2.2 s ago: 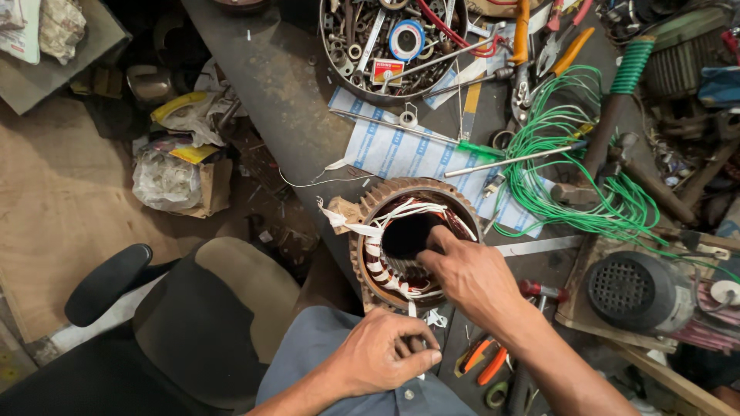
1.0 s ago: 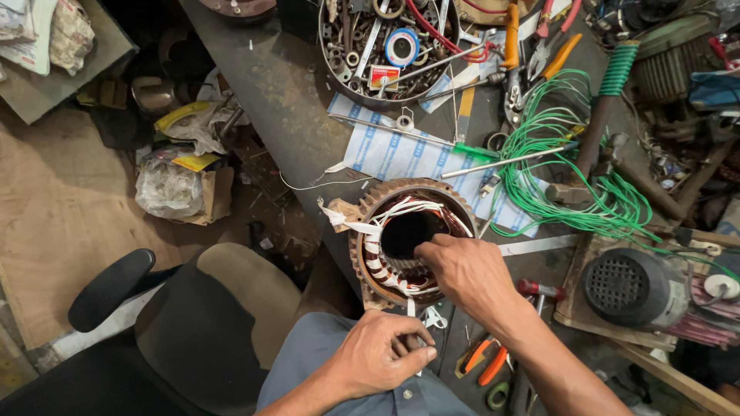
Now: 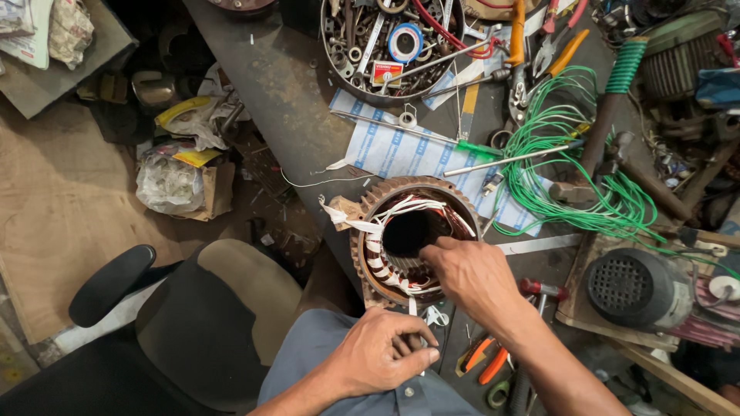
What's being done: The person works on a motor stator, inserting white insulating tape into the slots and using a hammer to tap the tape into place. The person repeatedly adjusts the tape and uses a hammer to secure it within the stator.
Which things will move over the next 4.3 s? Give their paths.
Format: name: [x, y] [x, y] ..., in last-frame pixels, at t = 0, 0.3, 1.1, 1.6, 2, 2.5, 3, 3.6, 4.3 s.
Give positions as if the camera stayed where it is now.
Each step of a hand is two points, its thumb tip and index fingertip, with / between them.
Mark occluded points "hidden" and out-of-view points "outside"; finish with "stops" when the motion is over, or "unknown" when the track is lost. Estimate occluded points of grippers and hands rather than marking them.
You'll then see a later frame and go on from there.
white insulating tape strip: [424, 314] [423, 313] [420, 339] [414, 348] [412, 350] stops
left hand: [432, 356]/[429, 349] [431, 354]/[428, 349] [407, 337]/[404, 339] [401, 338]/[399, 340] [400, 337]/[398, 339] [396, 331]/[396, 333] [395, 330]/[396, 334] [390, 336]/[401, 335] [388, 353]/[410, 339]
right hand: [439, 261]/[434, 262] [435, 264]/[426, 261] [426, 245]/[430, 244] [427, 264]/[430, 266] [424, 235]/[431, 234] [426, 258]/[432, 261] [429, 238]/[434, 236] [428, 240]/[432, 242] [434, 266]/[424, 255]

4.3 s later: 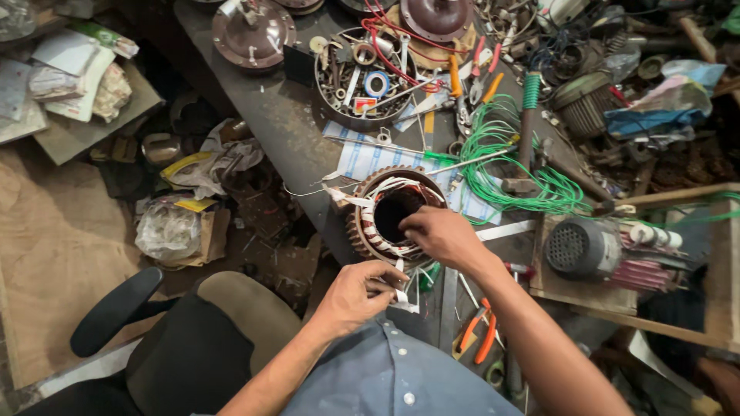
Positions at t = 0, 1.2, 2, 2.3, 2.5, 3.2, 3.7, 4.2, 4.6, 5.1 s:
white insulating tape strip: [402, 291] [429, 257] [424, 250] [422, 258] [426, 249] [422, 271] [419, 262] [428, 236] [427, 238] [405, 290]
green-handled screwdriver: [432, 273] [560, 270] [462, 252] [450, 248] [426, 327] [427, 227] [448, 229] [466, 272] [467, 294] [522, 257]
left hand: [387, 294]/[403, 281] [428, 231]/[435, 216] [427, 224]/[430, 210] [427, 224]/[430, 210] [427, 223]/[431, 209] [423, 223]/[428, 209] [426, 218]/[429, 206] [426, 219]/[430, 206] [427, 220]/[430, 206] [400, 294]/[406, 287]
right hand: [415, 231]/[407, 227] [549, 271]/[598, 258] [448, 262]/[479, 236] [433, 260]/[459, 232] [420, 323]/[420, 309] [417, 241]/[426, 211] [432, 249]/[441, 224] [447, 281]/[461, 263] [451, 301]/[471, 289] [512, 263]/[529, 250]

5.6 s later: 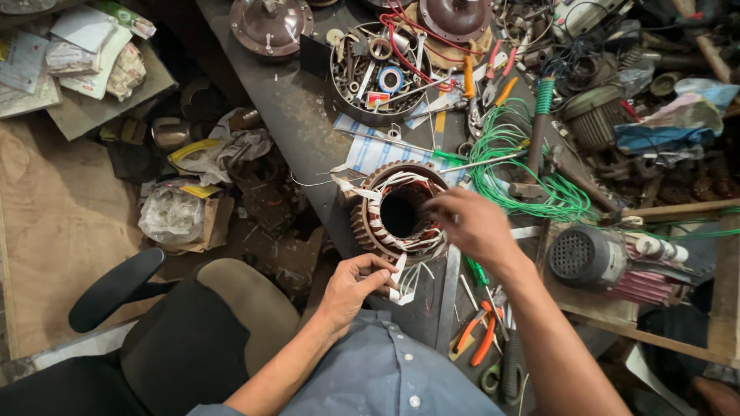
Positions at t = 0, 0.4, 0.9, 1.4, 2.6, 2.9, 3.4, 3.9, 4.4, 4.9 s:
white insulating tape strip: [399, 282] [395, 280] [392, 278] [389, 279] stops
right hand: [443, 220]/[433, 209] [420, 225]/[415, 231] [420, 220]/[412, 229] [414, 224]/[415, 228] [418, 224]/[410, 231] [414, 223]/[409, 226] [413, 236]/[405, 232] [412, 230]/[408, 220] [413, 224]/[406, 226] [411, 218]/[410, 219]

